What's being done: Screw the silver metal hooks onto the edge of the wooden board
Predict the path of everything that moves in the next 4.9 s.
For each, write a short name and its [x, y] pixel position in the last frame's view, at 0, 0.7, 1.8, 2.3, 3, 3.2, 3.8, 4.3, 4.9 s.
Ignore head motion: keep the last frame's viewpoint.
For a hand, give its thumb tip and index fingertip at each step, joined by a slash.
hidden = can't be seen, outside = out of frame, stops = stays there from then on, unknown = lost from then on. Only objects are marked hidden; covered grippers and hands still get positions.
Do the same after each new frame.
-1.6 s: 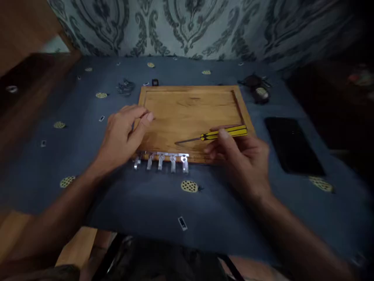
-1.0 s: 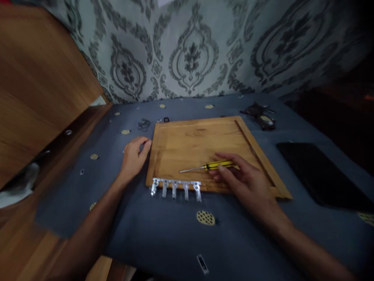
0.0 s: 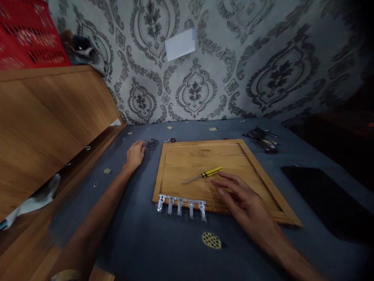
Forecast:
silver metal hook: hidden hidden [186, 173] [219, 237] [214, 214] stops
left hand: [148, 148]/[145, 144] [149, 150]/[147, 146] [176, 174]/[176, 174] [214, 224]/[214, 227] [219, 234]/[214, 203] [217, 232]/[211, 203] [214, 226]/[210, 205] [216, 225]/[210, 207] [219, 226]/[211, 207]
right hand: [218, 188]/[209, 182] [216, 189]/[208, 186] [211, 202]/[198, 186] [232, 258]/[217, 251] [217, 228]/[216, 239] [216, 223]/[217, 237] [215, 223]/[216, 236] [227, 216]/[216, 211] [224, 221]/[210, 211]

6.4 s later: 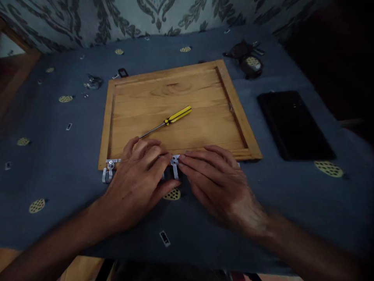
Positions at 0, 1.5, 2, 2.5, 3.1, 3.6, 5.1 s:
left hand: [177, 178]/[172, 160] [179, 177]/[174, 159] [178, 176]/[173, 158] [179, 176]/[174, 158] [178, 176]/[174, 158] [179, 177]/[174, 158] [139, 139]/[142, 140]

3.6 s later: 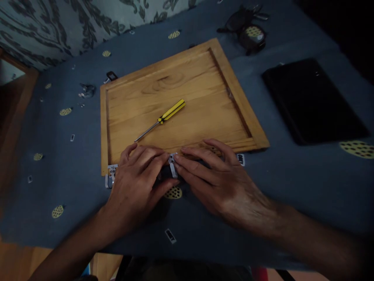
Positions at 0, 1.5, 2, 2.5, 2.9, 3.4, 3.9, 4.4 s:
left hand: [177, 177]/[171, 158] [130, 145]/[137, 145] [87, 124]/[98, 121] [158, 194]/[147, 164] [155, 186]/[145, 165] [155, 185]/[148, 163] [157, 186]/[151, 164] [154, 187]/[149, 162]

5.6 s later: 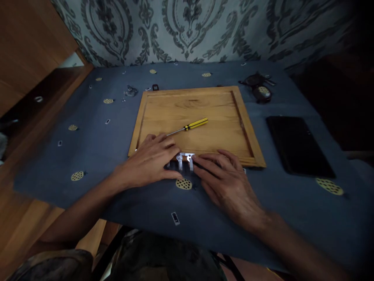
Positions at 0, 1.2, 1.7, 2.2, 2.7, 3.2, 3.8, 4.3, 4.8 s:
left hand: [182, 178]/[177, 158] [180, 172]/[178, 158] [192, 175]/[184, 157] [191, 170]/[187, 157] [173, 138]/[175, 137] [185, 176]/[181, 158] [182, 172]/[180, 160] [158, 124]/[160, 123] [121, 96]/[118, 94]

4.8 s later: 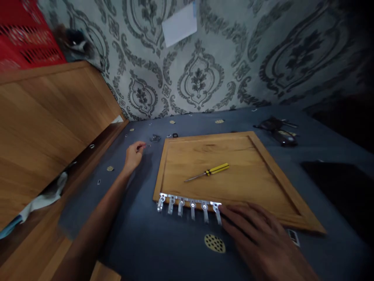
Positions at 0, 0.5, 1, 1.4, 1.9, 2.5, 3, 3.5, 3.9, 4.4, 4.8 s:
small silver screw: hidden hidden hidden hidden [150, 146] [168, 156] [217, 206] stops
left hand: [149, 144]/[146, 143] [150, 147]/[148, 144] [150, 148]/[147, 145] [148, 149]/[149, 149] [146, 150]/[148, 150] [165, 159]/[167, 157] [210, 202]/[218, 209] [209, 201]/[214, 206] [211, 203]/[215, 207] [215, 204]/[217, 208] [219, 204]/[216, 203]

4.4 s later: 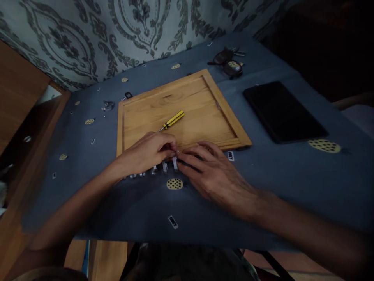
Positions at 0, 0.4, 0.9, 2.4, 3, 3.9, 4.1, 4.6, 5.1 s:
left hand: [172, 153]/[174, 155] [173, 151]/[172, 151] [153, 171]/[151, 155] [149, 179]/[146, 162] [148, 182]/[143, 158] [134, 153]/[143, 149] [142, 147]/[150, 145] [178, 173]/[169, 158] [178, 171]/[170, 160]

